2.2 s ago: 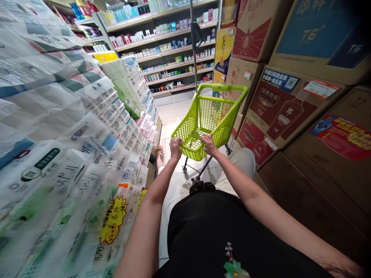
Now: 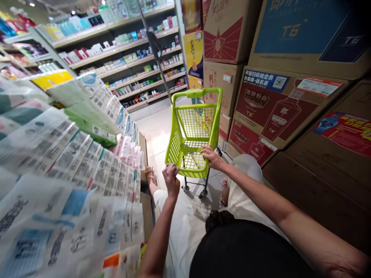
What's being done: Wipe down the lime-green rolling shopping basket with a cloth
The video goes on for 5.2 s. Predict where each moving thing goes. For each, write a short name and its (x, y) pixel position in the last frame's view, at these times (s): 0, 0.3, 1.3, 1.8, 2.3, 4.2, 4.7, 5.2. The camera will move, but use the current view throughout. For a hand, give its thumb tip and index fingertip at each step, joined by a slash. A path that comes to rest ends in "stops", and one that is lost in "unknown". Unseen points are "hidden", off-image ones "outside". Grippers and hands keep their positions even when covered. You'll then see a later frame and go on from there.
small pinkish cloth: (172, 168) (177, 171) (198, 166) (192, 167) (191, 166) hidden (192, 182) (186, 181)
left hand: (174, 176)/(177, 168) (179, 179)/(182, 172) (198, 178)/(205, 170) (193, 176)/(196, 165) (191, 175)/(194, 166) unknown
right hand: (205, 159)/(204, 162) (199, 159)/(200, 162) (204, 161)/(201, 161) (202, 160)/(200, 160) (202, 159)/(199, 160) (210, 160)/(206, 160) (213, 160)/(210, 161) (216, 160)/(215, 162)

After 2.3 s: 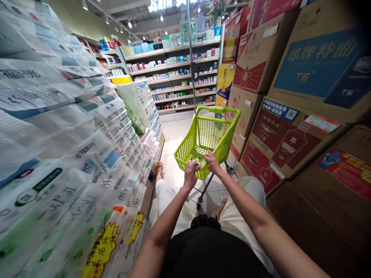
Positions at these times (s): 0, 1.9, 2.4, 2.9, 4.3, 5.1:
small pinkish cloth: (195, 165) hidden (193, 180) (188, 177) (191, 171) (185, 175)
right hand: (207, 164)/(204, 164) (214, 167)/(211, 166) (216, 167)/(214, 167) (219, 168)/(218, 169) (218, 164)/(215, 152) (216, 167)/(213, 164)

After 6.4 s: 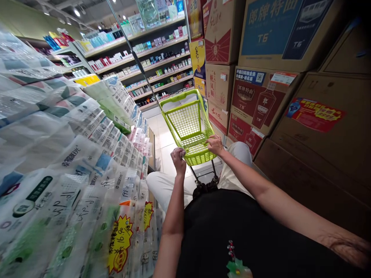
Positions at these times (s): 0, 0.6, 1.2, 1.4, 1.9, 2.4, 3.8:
lime-green rolling shopping basket: (190, 128) (186, 128) (183, 130) (184, 134) (185, 133) (185, 129) (184, 124)
small pinkish cloth: (181, 153) (179, 145) (169, 136) (174, 146) (172, 140) (177, 141) (162, 121)
left hand: (182, 158)/(181, 153) (176, 150)/(183, 143) (170, 139)/(173, 137) (172, 146)/(176, 143) (170, 141)/(174, 137) (175, 144)/(179, 140) (163, 121)/(164, 120)
right hand: (209, 146)/(205, 145) (209, 142)/(203, 141) (205, 144)/(199, 145) (207, 146)/(200, 146) (207, 144)/(201, 145) (209, 140)/(203, 142) (212, 133)/(208, 136)

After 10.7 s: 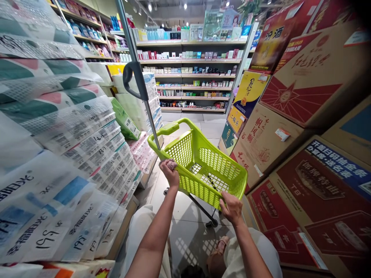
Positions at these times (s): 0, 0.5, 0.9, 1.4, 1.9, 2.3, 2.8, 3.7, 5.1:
small pinkish cloth: (172, 165) (178, 160) (195, 176) (204, 179) (238, 204) (223, 189) (199, 175) (180, 165) (168, 163)
left hand: (176, 172)/(173, 165) (179, 166)/(184, 160) (186, 176)/(192, 169) (202, 190)/(212, 182) (228, 209)/(240, 205) (216, 195)/(227, 191) (193, 179)/(203, 174) (174, 166)/(179, 157) (170, 171)/(169, 164)
right hand: (221, 199)/(219, 198) (224, 199)/(221, 197) (226, 201)/(218, 192) (241, 204)/(228, 195) (256, 209)/(246, 195) (240, 205)/(231, 194) (220, 191)/(217, 183) (203, 183)/(203, 183) (198, 176)/(197, 173)

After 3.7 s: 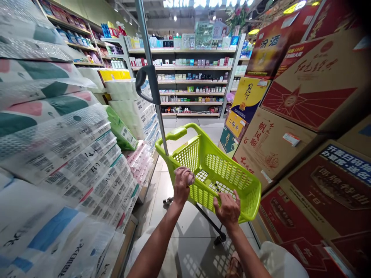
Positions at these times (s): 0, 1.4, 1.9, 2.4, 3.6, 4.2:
lime-green rolling shopping basket: (208, 171) (212, 174) (214, 176) (213, 173) (225, 177) (226, 179)
small pinkish cloth: (188, 177) (172, 174) (179, 189) (185, 181) hidden (203, 208)
left hand: (180, 178)/(186, 168) (175, 183)/(173, 176) (180, 188)/(181, 183) (189, 184)/(188, 179) unknown
right hand: (215, 197)/(215, 196) (209, 188)/(206, 185) (209, 187)/(206, 182) (212, 187)/(206, 181) (225, 187)/(218, 188) (226, 189)/(219, 189)

